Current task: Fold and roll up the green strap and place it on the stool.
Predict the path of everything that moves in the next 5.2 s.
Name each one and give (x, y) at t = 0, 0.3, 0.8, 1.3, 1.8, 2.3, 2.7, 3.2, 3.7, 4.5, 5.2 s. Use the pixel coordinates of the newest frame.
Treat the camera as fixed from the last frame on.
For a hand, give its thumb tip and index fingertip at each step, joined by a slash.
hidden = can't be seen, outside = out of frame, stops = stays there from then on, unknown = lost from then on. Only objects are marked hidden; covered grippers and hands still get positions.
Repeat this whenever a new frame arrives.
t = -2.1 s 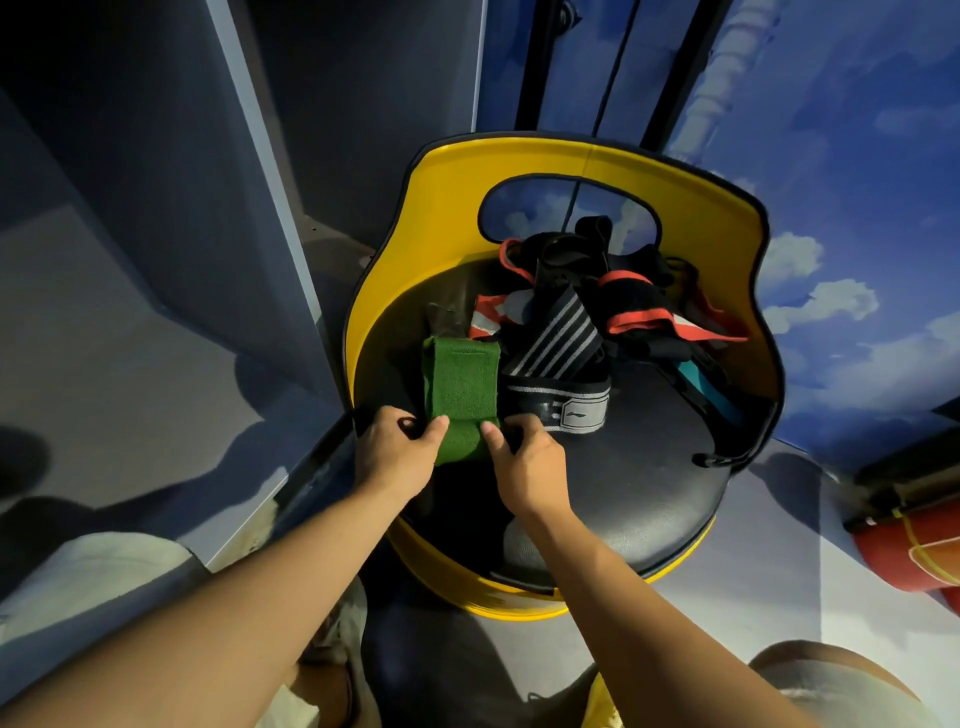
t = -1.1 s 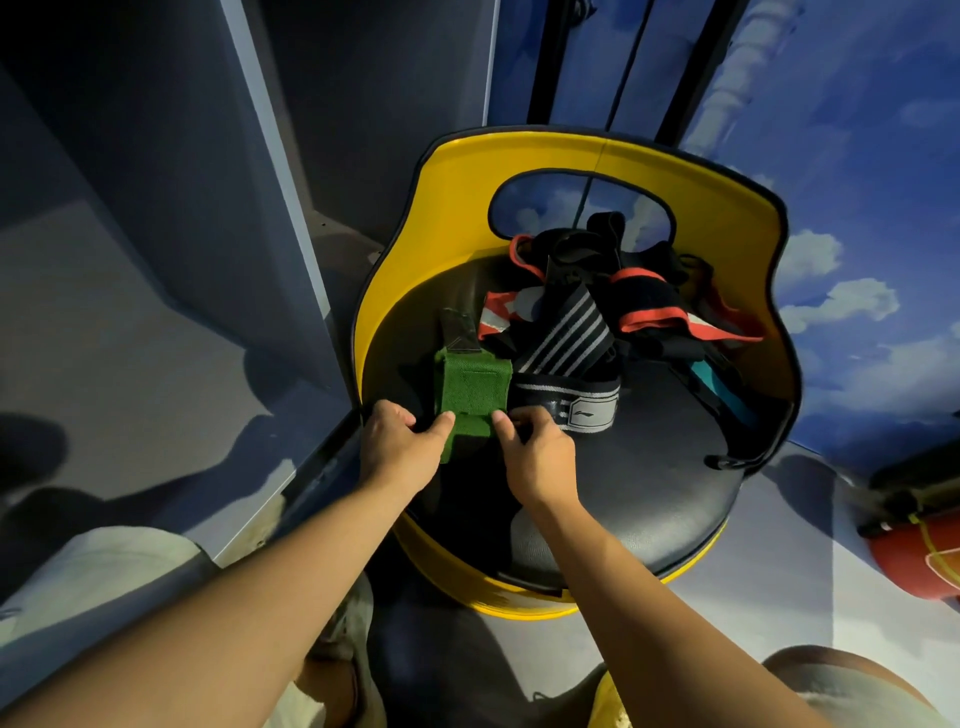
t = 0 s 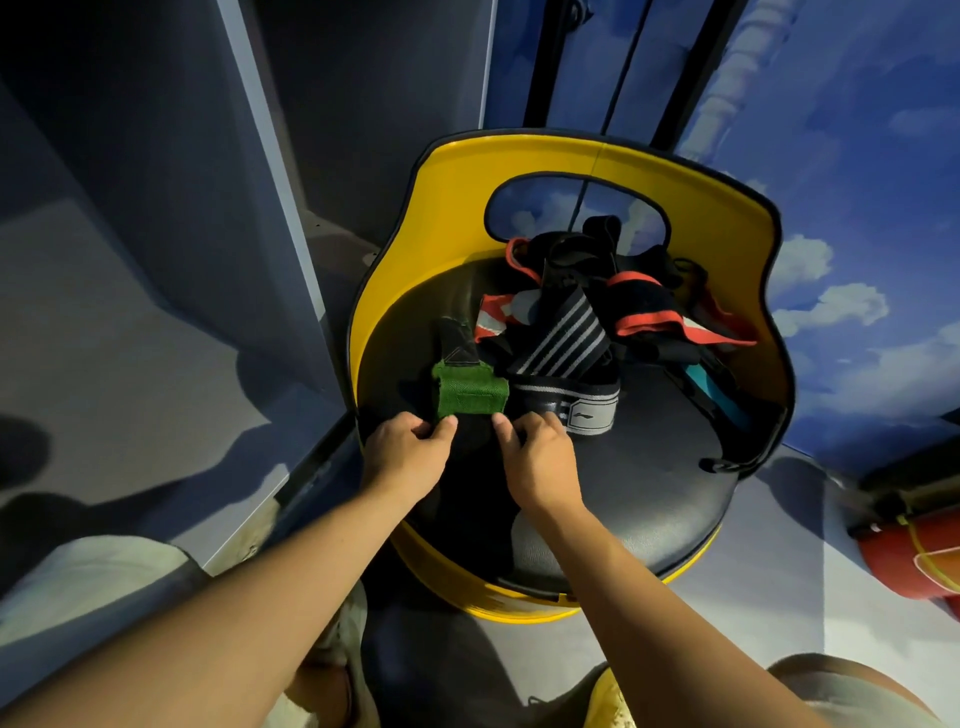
green wrist strap: (471, 405) (471, 400) (468, 418) (464, 409) (467, 435) (467, 433) (496, 401) (571, 342) (602, 372) (599, 384) (593, 370)
left hand: (448, 412)/(430, 432) (444, 399)/(433, 409) (442, 449)/(429, 432) (437, 395)/(427, 421) (437, 449)/(422, 437) (454, 412)/(435, 417) (475, 389)/(458, 377) (548, 360)/(534, 305) (572, 396)/(580, 328) (571, 403)/(578, 340) (564, 387)/(561, 345)
right hand: (499, 415)/(512, 440) (503, 414)/(502, 418) (501, 444)/(501, 444) (495, 396)/(500, 417) (491, 453)/(495, 449) (487, 404)/(493, 440) (524, 389)/(521, 393) (603, 370)/(608, 325) (642, 312)/(640, 306) (655, 315)/(673, 309) (688, 282)/(689, 286)

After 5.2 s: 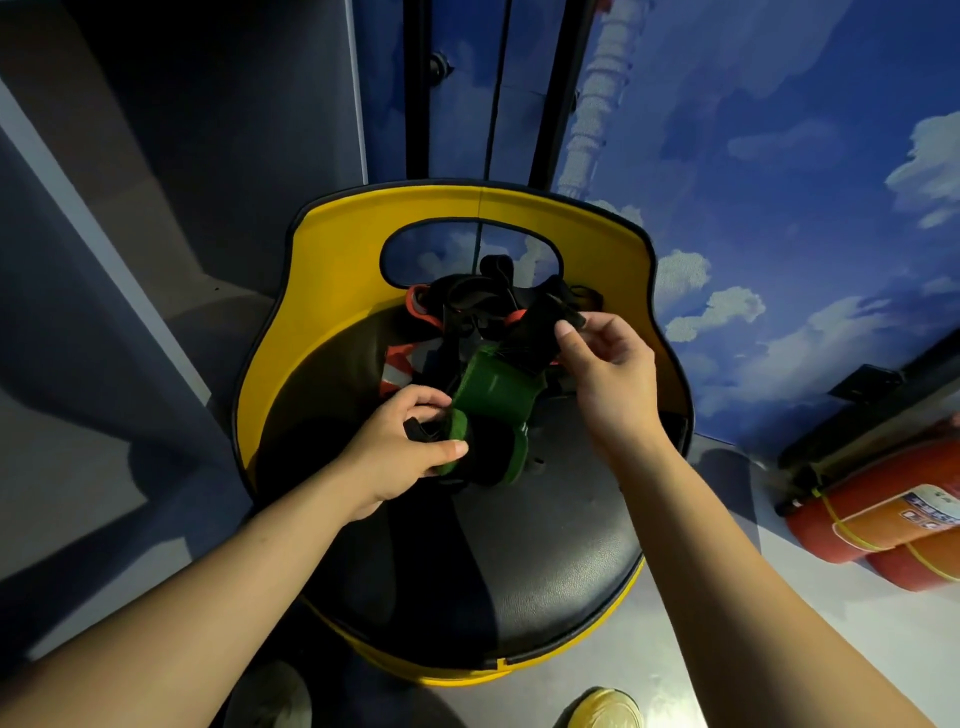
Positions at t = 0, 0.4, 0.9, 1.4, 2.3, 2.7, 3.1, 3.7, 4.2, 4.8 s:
green wrist strap: (489, 423) (472, 407) (438, 353) (469, 358) (491, 392) (486, 389) (493, 435) (478, 423) (449, 380) (463, 379)
left hand: (465, 444)/(457, 400) (452, 417)/(442, 378) (400, 354)/(395, 336) (427, 369)/(436, 364) (448, 400)/(460, 365) (463, 390)/(458, 360) (470, 434)/(471, 398) (462, 417)/(450, 374) (432, 369)/(416, 341) (432, 368)/(432, 345)
right hand: (562, 326)/(565, 327) (552, 329)/(539, 328) (487, 390)/(512, 380) (486, 392)/(522, 395) (494, 365)/(477, 377) (490, 377)/(483, 378) (526, 358)/(519, 359) (541, 346)/(509, 361) (477, 403)/(518, 393) (469, 391)/(506, 371)

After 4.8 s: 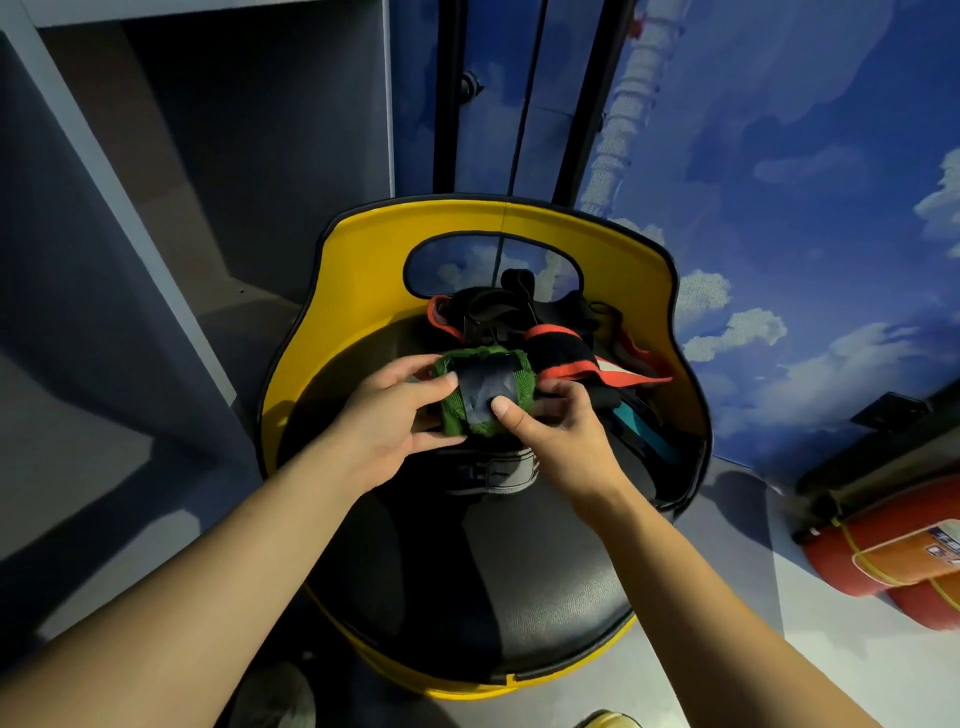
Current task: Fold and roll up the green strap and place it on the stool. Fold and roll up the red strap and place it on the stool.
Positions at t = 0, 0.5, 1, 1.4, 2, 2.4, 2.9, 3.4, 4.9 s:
green wrist strap: (485, 392) (489, 401) (485, 399) (491, 396) (477, 468) (487, 509) (471, 507) (469, 494) (318, 387)
left hand: (456, 380)/(456, 357) (492, 407)/(483, 358) (489, 399)/(480, 354) (491, 413)/(480, 368) (472, 498)/(445, 448) (465, 543)/(444, 482) (457, 543)/(429, 524) (452, 538)/(437, 487) (322, 410)/(294, 383)
right hand: (492, 404)/(527, 386) (501, 390)/(498, 375) (497, 405)/(495, 374) (503, 393)/(502, 375) (485, 496)/(500, 467) (471, 565)/(512, 518) (462, 554)/(497, 515) (472, 543)/(500, 505) (332, 418)/(342, 376)

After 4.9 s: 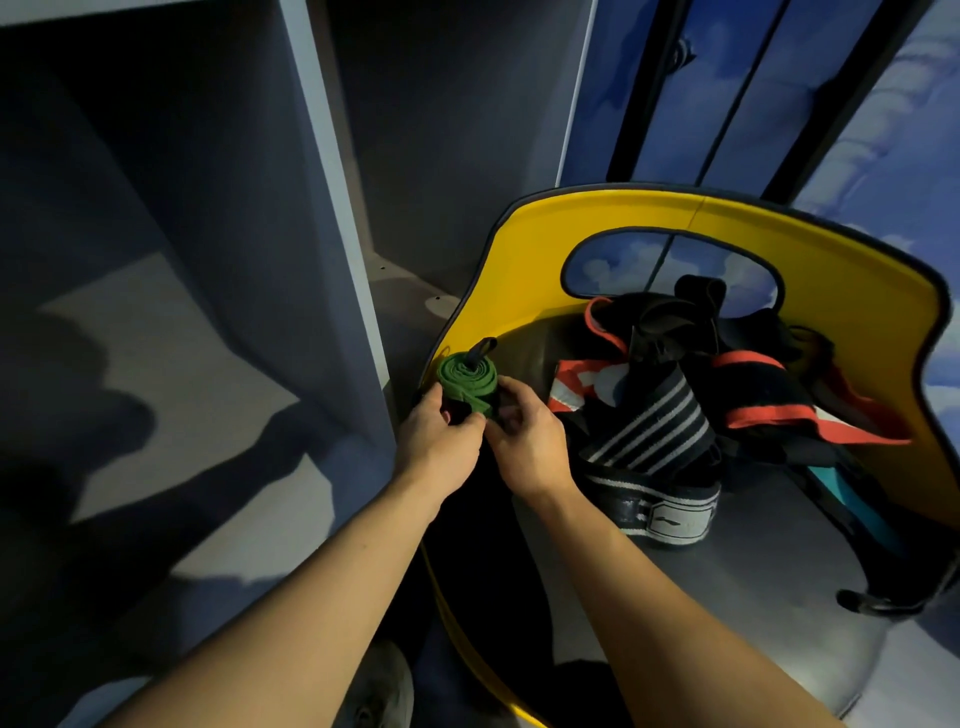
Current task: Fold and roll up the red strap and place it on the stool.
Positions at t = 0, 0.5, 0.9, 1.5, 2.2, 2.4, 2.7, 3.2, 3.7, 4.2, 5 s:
red strap with white stripe and logo: (773, 401) (773, 401) (773, 401) (773, 401) (771, 389) (785, 389) (835, 381) (890, 358) (910, 371) (901, 372) outside
left hand: (476, 411)/(448, 377) (480, 416)/(470, 397) (576, 467)/(587, 469) (712, 500)/(719, 500) (736, 374)/(718, 346) (745, 376)/(746, 363) (788, 363)/(791, 344) (816, 353)/(851, 323) (814, 359)/(828, 350) (680, 380)/(701, 368) outside
right hand: (482, 421)/(497, 377) (512, 444)/(526, 394) (628, 503)/(628, 501) (790, 548)/(793, 547) (782, 400)/(770, 419) (798, 398)/(815, 432) (882, 382)/(873, 384) outside/(940, 344) (943, 367)/outside outside outside

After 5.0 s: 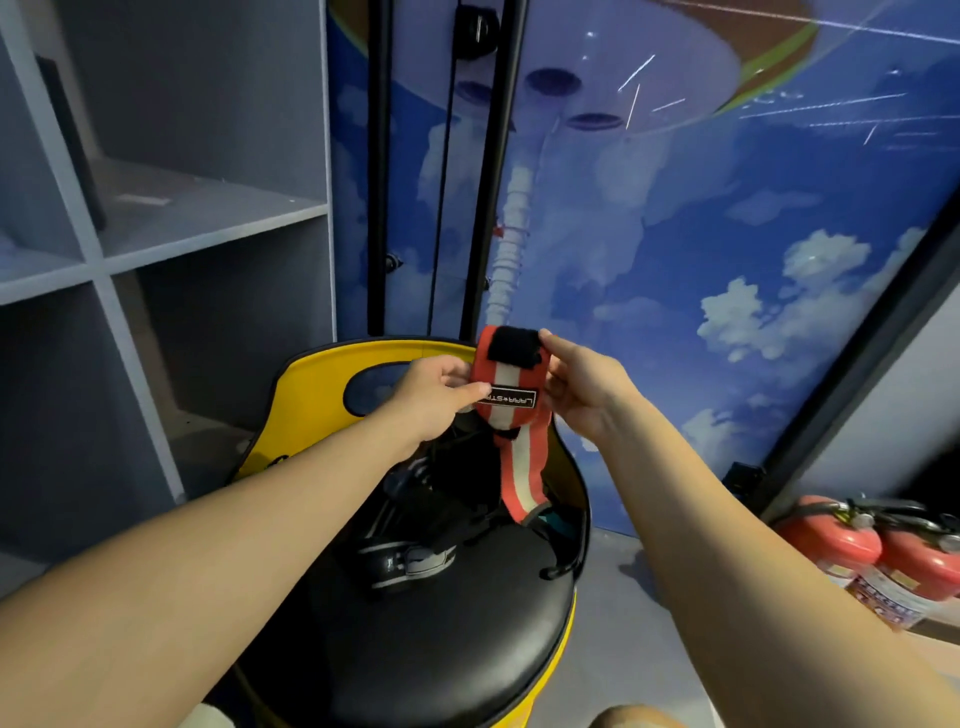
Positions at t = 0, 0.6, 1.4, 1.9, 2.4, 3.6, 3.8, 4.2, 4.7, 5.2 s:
red strap with white stripe and logo: (516, 413) (523, 427) (511, 445) (493, 431) (482, 445) (501, 430) (505, 429) (461, 417) (451, 466) (439, 652)
left hand: (486, 386)/(480, 380) (495, 354)/(494, 351) (480, 399)/(477, 399) (460, 403)/(467, 403) (440, 405)/(445, 407) (431, 247)/(466, 302) (415, 210)/(473, 276) (458, 230)/(478, 238) (437, 276)/(457, 268) (394, 384)/(411, 403)
right hand: (535, 336)/(530, 347) (520, 396)/(517, 396) (523, 388)/(511, 399) (479, 427)/(479, 418) (496, 435)/(489, 444) (504, 331)/(501, 345) (508, 297)/(499, 303) (463, 296)/(458, 257) (503, 273)/(504, 283) (499, 390)/(499, 404)

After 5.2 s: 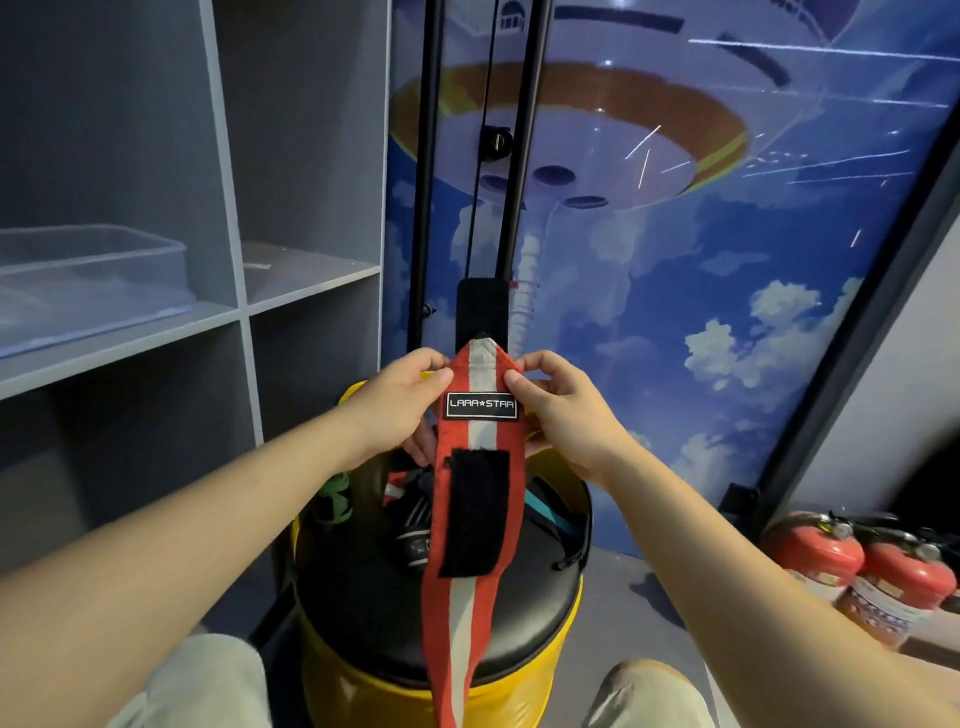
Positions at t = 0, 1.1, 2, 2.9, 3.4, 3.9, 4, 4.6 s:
red strap with white stripe and logo: (475, 510) (420, 534) (375, 534) (366, 536) (371, 516) (383, 500) (387, 495) (387, 480)
red strap with grey stripe: (398, 485) (398, 485) (399, 467) (402, 453) (433, 408) (456, 388) (459, 389) (458, 419)
left hand: (449, 370)/(458, 383) (412, 460)/(413, 458) (360, 463)/(362, 461) (355, 459)/(355, 460) (369, 439)/(370, 437) (388, 419)/(389, 419) (391, 415)/(393, 414) (400, 404)/(410, 393)
right hand: (509, 372)/(510, 382) (440, 455)/(439, 460) (402, 467)/(405, 465) (407, 448)/(410, 455) (446, 397)/(443, 405) (473, 374)/(468, 381) (470, 373)/(466, 381) (468, 421)/(458, 417)

